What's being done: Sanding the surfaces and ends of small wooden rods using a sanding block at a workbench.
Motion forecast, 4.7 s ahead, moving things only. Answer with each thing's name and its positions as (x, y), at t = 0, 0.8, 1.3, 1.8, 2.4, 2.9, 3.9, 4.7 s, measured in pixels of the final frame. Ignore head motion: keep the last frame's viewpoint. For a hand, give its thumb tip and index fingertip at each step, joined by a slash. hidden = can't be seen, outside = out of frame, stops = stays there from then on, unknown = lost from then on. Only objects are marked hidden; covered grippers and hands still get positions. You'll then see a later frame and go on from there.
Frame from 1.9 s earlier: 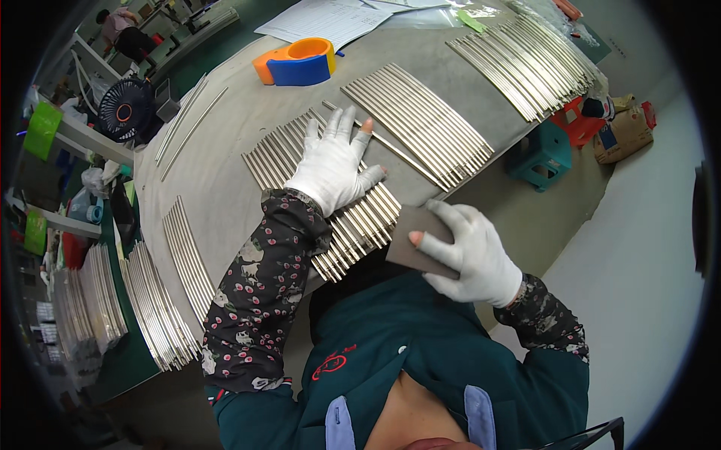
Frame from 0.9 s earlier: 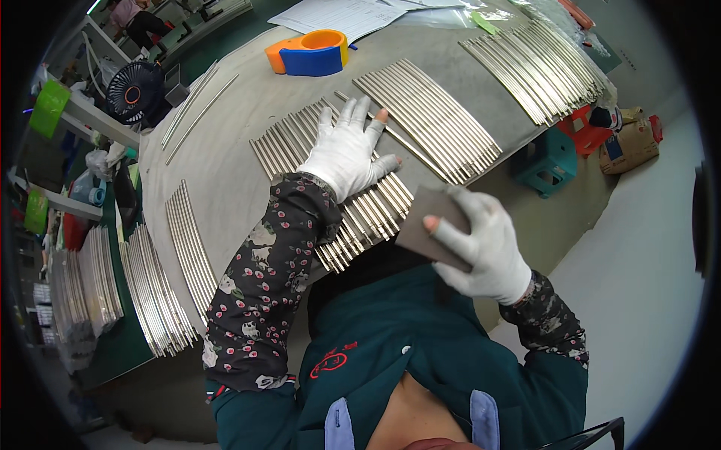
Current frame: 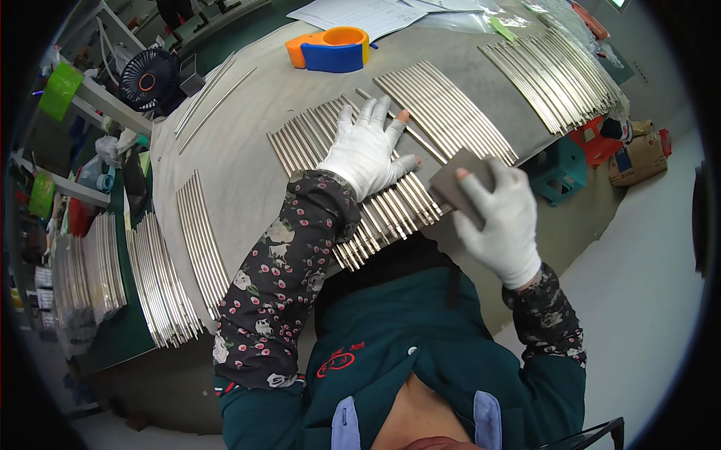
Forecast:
brown sanding block: (462, 187) (499, 157) (497, 162) (489, 162) (496, 180) (485, 205) (483, 199) (466, 211)
main bunch of shiny rods: (353, 181) (365, 152) (368, 149) (367, 149) (355, 164) (357, 178) (356, 178) hidden
left hand: (414, 161)/(400, 111) (423, 173)/(426, 138) (424, 174)/(424, 135) (424, 174)/(424, 134) (403, 174)/(407, 131) (419, 182)/(411, 130) (413, 184)/(406, 131) unknown
right hand: (453, 228)/(453, 186) (505, 176)/(501, 136) (494, 182)/(497, 143) (493, 184)/(490, 144) (497, 207)/(502, 163) (478, 236)/(484, 195) (473, 237)/(474, 198) (466, 243)/(465, 202)

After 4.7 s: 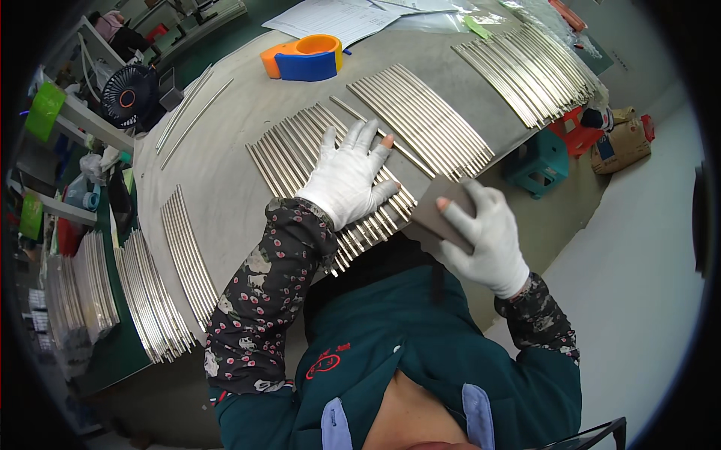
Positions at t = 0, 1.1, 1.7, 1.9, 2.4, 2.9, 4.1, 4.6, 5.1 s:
brown sanding block: (445, 213) (448, 209) (426, 225) (476, 185) (464, 209) (447, 219) (444, 205) (474, 185) (464, 194)
right hand: (447, 244)/(443, 204) (448, 239)/(447, 198) (432, 258)/(422, 220) (476, 213)/(478, 171) (465, 238)/(466, 198) (449, 249)/(446, 207) (442, 233)/(441, 190) (471, 210)/(478, 166) (463, 220)/(468, 179)

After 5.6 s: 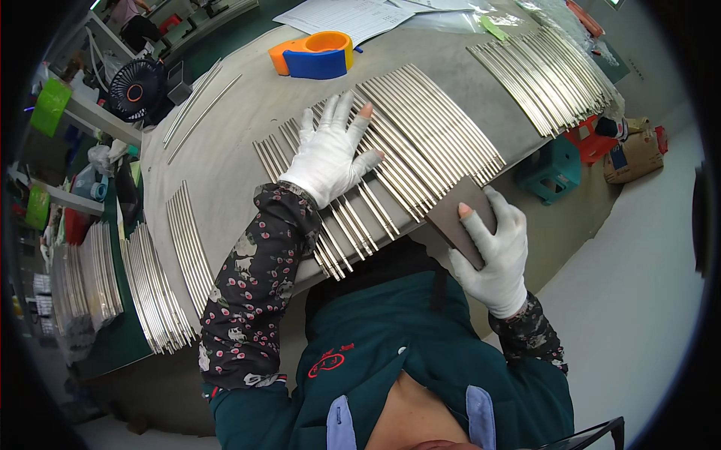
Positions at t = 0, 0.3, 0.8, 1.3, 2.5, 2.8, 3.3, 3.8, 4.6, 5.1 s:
brown sanding block: (462, 219) (437, 219) (468, 236) (467, 238) (447, 216) (470, 198) (474, 210) (433, 221) (433, 205) (433, 211)
main bunch of shiny rods: (347, 180) (347, 181) (346, 182) (347, 181) (342, 183) (343, 181) (344, 181) (341, 183) (339, 178) (354, 167)
right hand: (457, 250)/(462, 206) (440, 254)/(438, 212) (467, 272)/(463, 229) (475, 271)/(470, 230) (447, 251)/(445, 210) (469, 226)/(474, 186) (470, 239)/(477, 197) (434, 251)/(429, 207) (434, 234)/(432, 190) (441, 242)/(425, 199)

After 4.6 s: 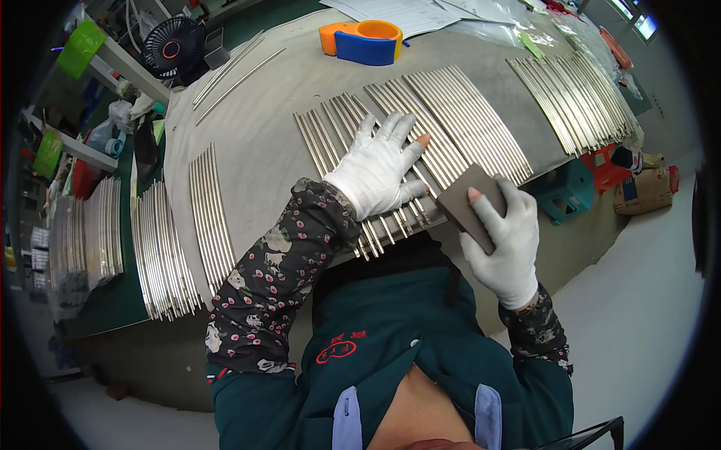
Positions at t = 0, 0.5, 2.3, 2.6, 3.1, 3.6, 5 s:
brown sanding block: (472, 206) (469, 213) (428, 254) (478, 228) (437, 263) (444, 263) (451, 231)
main bunch of shiny rods: (380, 168) (394, 159) (406, 160) stops
left hand: (423, 185)/(421, 134) (438, 189)/(433, 138) (429, 162)/(425, 119) unknown
right hand: (467, 234)/(475, 191) (470, 243)/(465, 199) (448, 264)/(449, 226) (476, 257)/(483, 215) (437, 287)/(435, 254) (443, 287)/(442, 255) (455, 264)/(449, 225)

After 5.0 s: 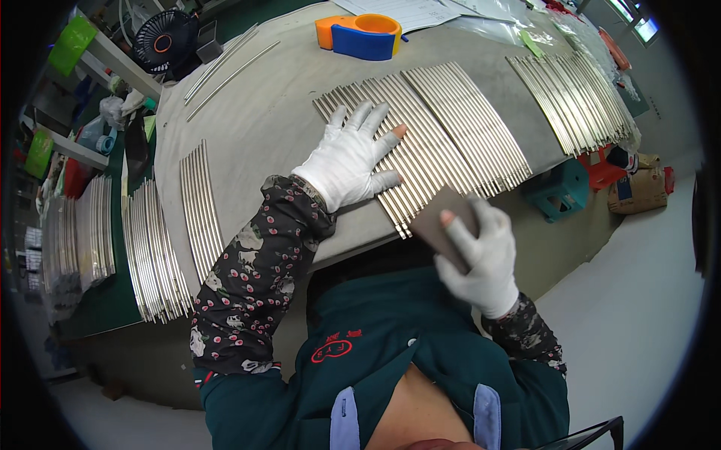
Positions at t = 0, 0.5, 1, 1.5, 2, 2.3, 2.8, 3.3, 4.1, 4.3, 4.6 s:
brown sanding block: (444, 226) (429, 239) (536, 211) (487, 233) (525, 231) (528, 228) (507, 225) (518, 224) (551, 192) (481, 216) (506, 224)
main bunch of shiny rods: (394, 152) (395, 148) (401, 152) (394, 155) (404, 153) (421, 149) (410, 157) (404, 158) (405, 153) (402, 152) (400, 159)
left hand: (400, 180)/(403, 126) (396, 180)/(400, 128) (399, 173)/(401, 122) (421, 160)/(425, 114) (481, 149)/(491, 110) (480, 156)/(495, 124) (438, 181)/(460, 138) (468, 162)/(487, 127) (475, 167)/(477, 141) (477, 166)/(478, 139) (460, 154)/(472, 120)
right hand: (447, 260)/(442, 220) (446, 255)/(444, 213) (523, 234)/(543, 199) (476, 258)/(493, 221) (512, 257)/(534, 222) (519, 253)/(538, 219) (499, 253)/(514, 217) (506, 250)/(525, 215) (528, 214)/(548, 182) (489, 240)/(503, 201) (498, 252)/(516, 212)

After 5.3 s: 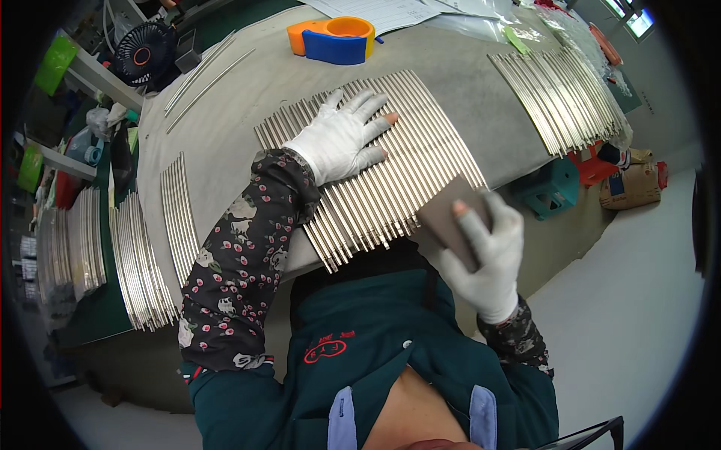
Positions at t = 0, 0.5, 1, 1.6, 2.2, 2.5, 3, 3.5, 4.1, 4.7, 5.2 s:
brown sanding block: (454, 219) (458, 203) (379, 250) (452, 231) (349, 276) (371, 267) (515, 210) (463, 235) (438, 260) (390, 272) (488, 203)
main bunch of shiny rods: (372, 162) (370, 165) (374, 161) (384, 161) (390, 156) (389, 161) (384, 165) (384, 165) (386, 163) (382, 165) (374, 165)
left hand: (378, 153)/(391, 113) (387, 153)/(393, 112) (389, 150)/(394, 111) (311, 125)/(304, 94) (335, 121)/(327, 89) (330, 124)/(322, 91) (323, 130)/(317, 94) (319, 128)/(316, 93) (327, 126)/(322, 91) (377, 162)/(386, 116) (382, 167)/(399, 127)
right hand: (458, 242)/(471, 200) (439, 240)/(444, 198) (399, 273)/(390, 232) (450, 260)/(454, 219) (378, 288)/(366, 246) (398, 279)/(393, 238) (491, 236)/(508, 201) (451, 261)/(469, 228) (435, 287)/(443, 250) (406, 289)/(405, 250) (459, 238)/(473, 197)

